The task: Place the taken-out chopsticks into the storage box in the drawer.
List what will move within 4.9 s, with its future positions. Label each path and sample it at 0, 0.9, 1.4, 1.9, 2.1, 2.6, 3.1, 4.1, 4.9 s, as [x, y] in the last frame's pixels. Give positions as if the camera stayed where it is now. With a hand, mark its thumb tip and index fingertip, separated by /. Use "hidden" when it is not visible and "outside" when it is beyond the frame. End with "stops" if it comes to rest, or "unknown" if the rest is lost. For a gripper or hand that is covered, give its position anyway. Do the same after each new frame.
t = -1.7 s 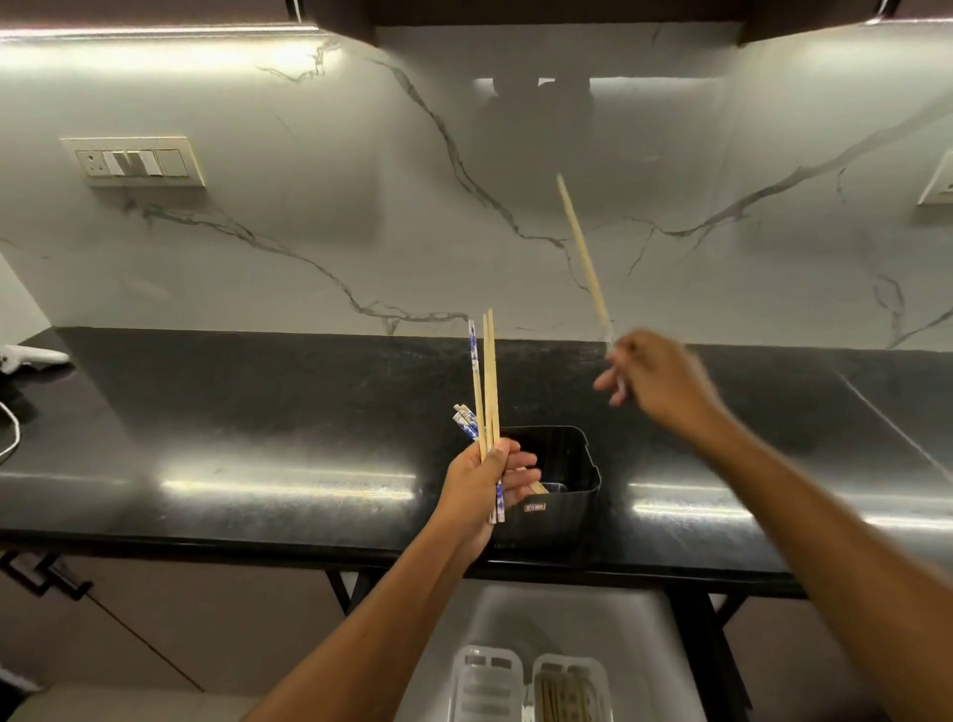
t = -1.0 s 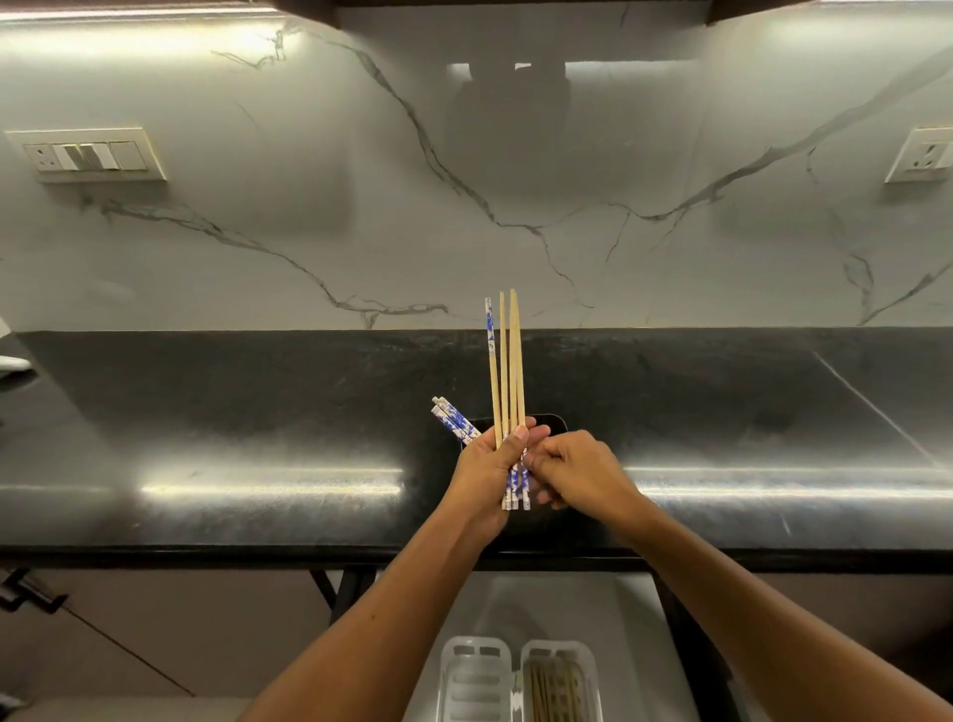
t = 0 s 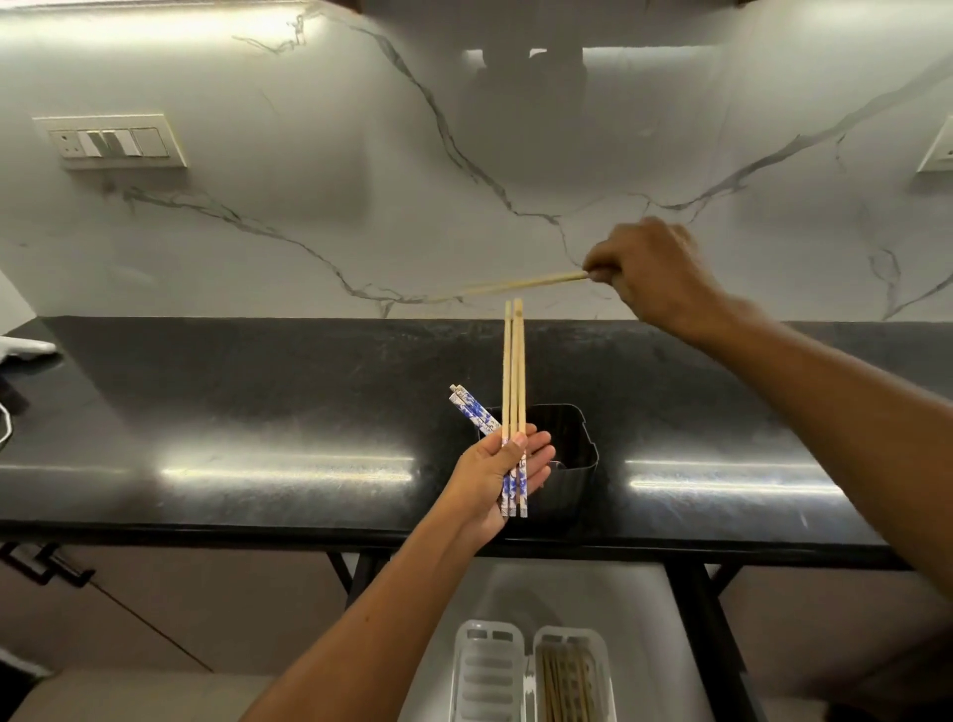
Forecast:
bunch of wooden chopsticks with blue patterned ends: [514, 409] [539, 408] [643, 430] [673, 426] [669, 444] [663, 462] [502, 717] [503, 674] [503, 674]
bunch of wooden chopsticks with blue patterned ends: [478, 414] [478, 414] [478, 414] [478, 414] [478, 414] [478, 414] [478, 414] [478, 414] [497, 426]
left hand: [521, 437]/[536, 430] [539, 440]/[552, 430] [643, 474]/[655, 470] [659, 448]/[664, 456] [659, 471]/[665, 473] [653, 511]/[659, 500] outside [465, 687]/[475, 685] [458, 448]/[465, 433]
right hand: [590, 269]/[584, 264] [553, 414]/[556, 419] [630, 407]/[626, 411] [659, 421]/[655, 422] [655, 440]/[652, 441] [649, 460]/[647, 468] [490, 689]/[495, 704] [490, 590]/[493, 611] [511, 446]/[507, 437]

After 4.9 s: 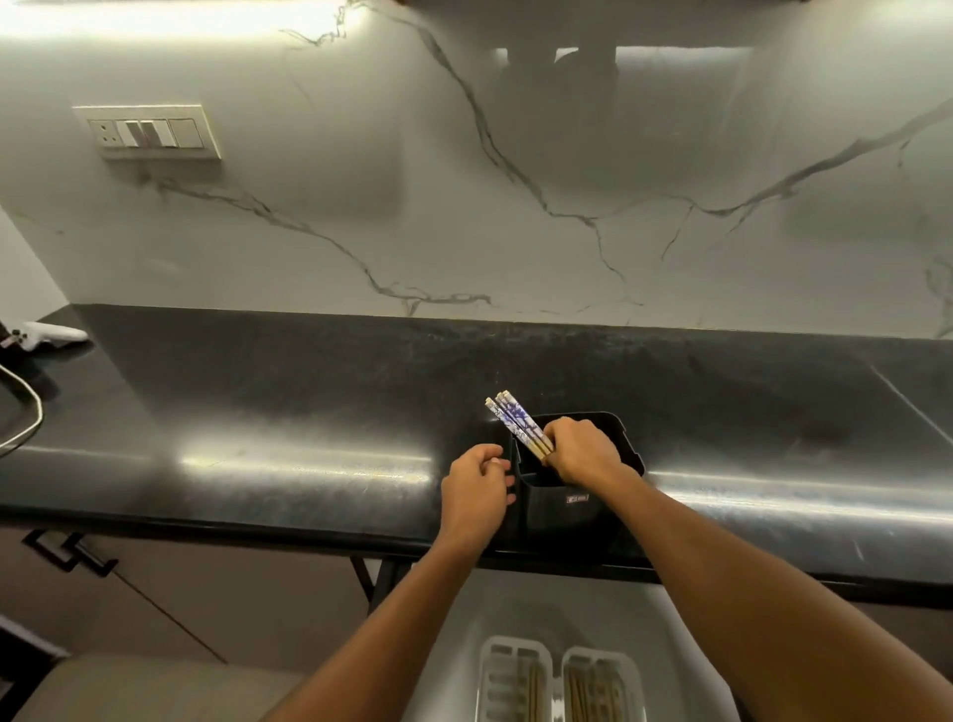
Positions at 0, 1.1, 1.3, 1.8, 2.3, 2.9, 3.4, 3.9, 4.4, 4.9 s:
bunch of wooden chopsticks with blue patterned ends: [532, 436] [588, 352] [584, 402] [576, 433] [589, 448] [548, 403] [585, 402] [576, 402] [590, 410] [541, 373]
left hand: [493, 459]/[500, 443] [544, 407]/[549, 395] [597, 437]/[613, 437] [591, 466]/[608, 471] [601, 471]/[631, 487] [571, 434]/[591, 433] [596, 443]/[615, 440] [583, 448]/[596, 449] [583, 459]/[596, 464] [558, 426]/[570, 426]
right hand: [546, 459]/[542, 449] [576, 336]/[576, 339] [569, 380]/[566, 383] [622, 361]/[609, 329] [610, 388]/[603, 382] [615, 414]/[614, 417] [582, 429]/[590, 439] [609, 344]/[590, 312] [614, 357]/[590, 350] [627, 397]/[616, 397]

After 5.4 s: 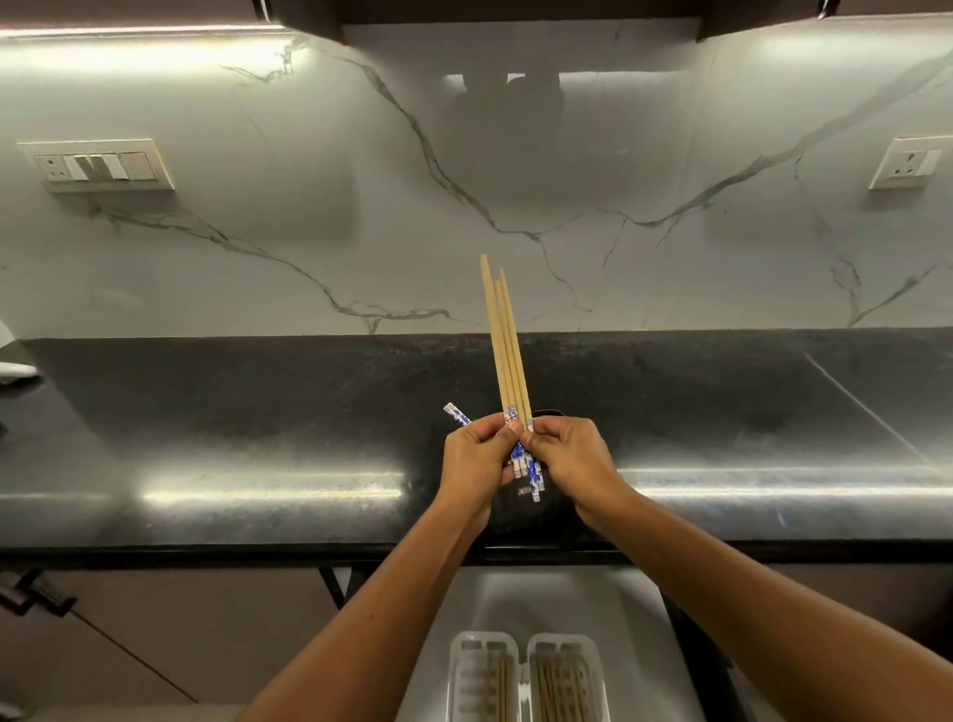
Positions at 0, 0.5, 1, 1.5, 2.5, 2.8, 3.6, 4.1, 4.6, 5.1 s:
bunch of wooden chopsticks with blue patterned ends: [511, 378] [584, 382] [642, 395] [655, 434] [604, 607] outside outside [495, 689] stops
pair of wooden chopsticks with blue patterned ends: [460, 417] [460, 417] [460, 417] [460, 417] [460, 417] [460, 417] [460, 417] [460, 417] [488, 444] [483, 422]
left hand: [516, 424]/[526, 414] [578, 429]/[599, 420] [645, 428]/[647, 406] [647, 453]/[656, 451] [604, 647]/[618, 650] outside outside [457, 664]/[474, 669] [438, 515]/[459, 511] [407, 483]/[425, 475]
right hand: [521, 431]/[513, 423] [577, 439]/[565, 430] [633, 450]/[627, 452] [640, 485]/[630, 474] [599, 682]/[600, 705] outside outside [504, 689]/[503, 711] [495, 448]/[502, 440] [484, 433]/[484, 433]

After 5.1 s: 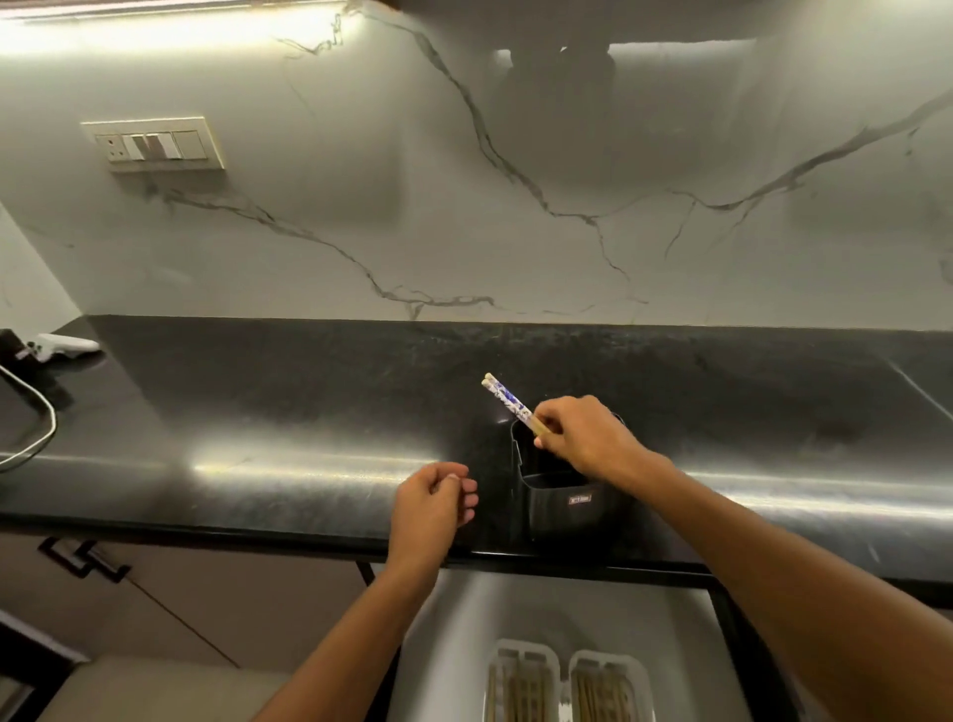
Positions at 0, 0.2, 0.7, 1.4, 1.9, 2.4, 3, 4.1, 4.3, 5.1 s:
pair of wooden chopsticks with blue patterned ends: [533, 423] [543, 424] [609, 456] [719, 443] [696, 468] [697, 498] [529, 712] outside outside outside
left hand: [451, 486]/[470, 478] [496, 433]/[524, 458] [625, 497]/[639, 503] [705, 488]/[713, 507] [695, 513]/[703, 520] [685, 573]/[687, 562] outside outside outside outside
right hand: [535, 436]/[535, 436] [546, 426]/[538, 417] [620, 456]/[591, 422] [713, 452]/[709, 448] [695, 486]/[691, 483] [686, 529]/[678, 522] outside outside outside outside

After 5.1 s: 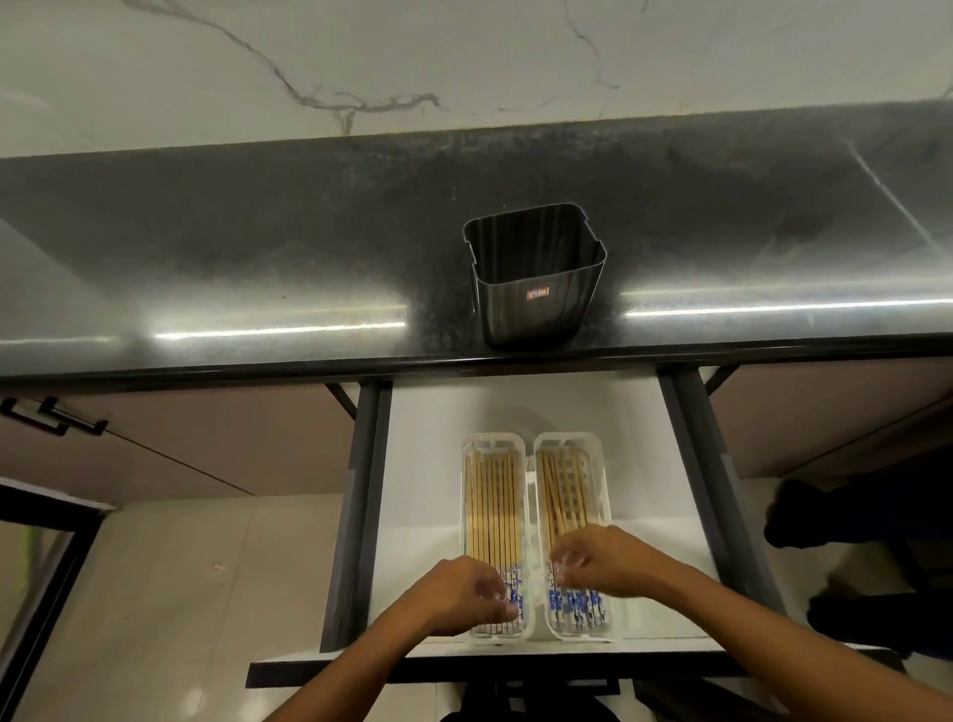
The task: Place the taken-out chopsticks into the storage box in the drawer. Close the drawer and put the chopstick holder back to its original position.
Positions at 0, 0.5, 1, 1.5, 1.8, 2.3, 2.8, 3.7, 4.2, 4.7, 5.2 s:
black plastic chopstick holder: [535, 277] [535, 277] [535, 277] [535, 277] [535, 277] [535, 277] [535, 277] [531, 276] [515, 122] [503, 78] [499, 89]
white-lined drawer with black handle: [536, 521] [536, 521] [536, 517] [536, 453] [532, 421] [529, 400] [525, 390] [525, 390] [525, 390] hidden hidden
left hand: [518, 604]/[509, 590] [533, 632]/[512, 630] [539, 658]/[521, 616] [529, 522]/[509, 485] [515, 449]/[487, 383] [479, 388]/[466, 340] [471, 380]/[466, 333] [468, 268]/[472, 264] [442, 101]/[479, 108] [443, 52]/[473, 62] [448, 68]/[480, 71]
right hand: [552, 579]/[548, 559] [569, 670]/[557, 636] [566, 662]/[556, 629] [553, 527]/[559, 517] [545, 448]/[552, 427] [567, 384]/[602, 332] [577, 363]/[602, 333] [596, 254]/[582, 259] [582, 94]/[568, 111] [551, 47]/[546, 66] [542, 67]/[544, 73]

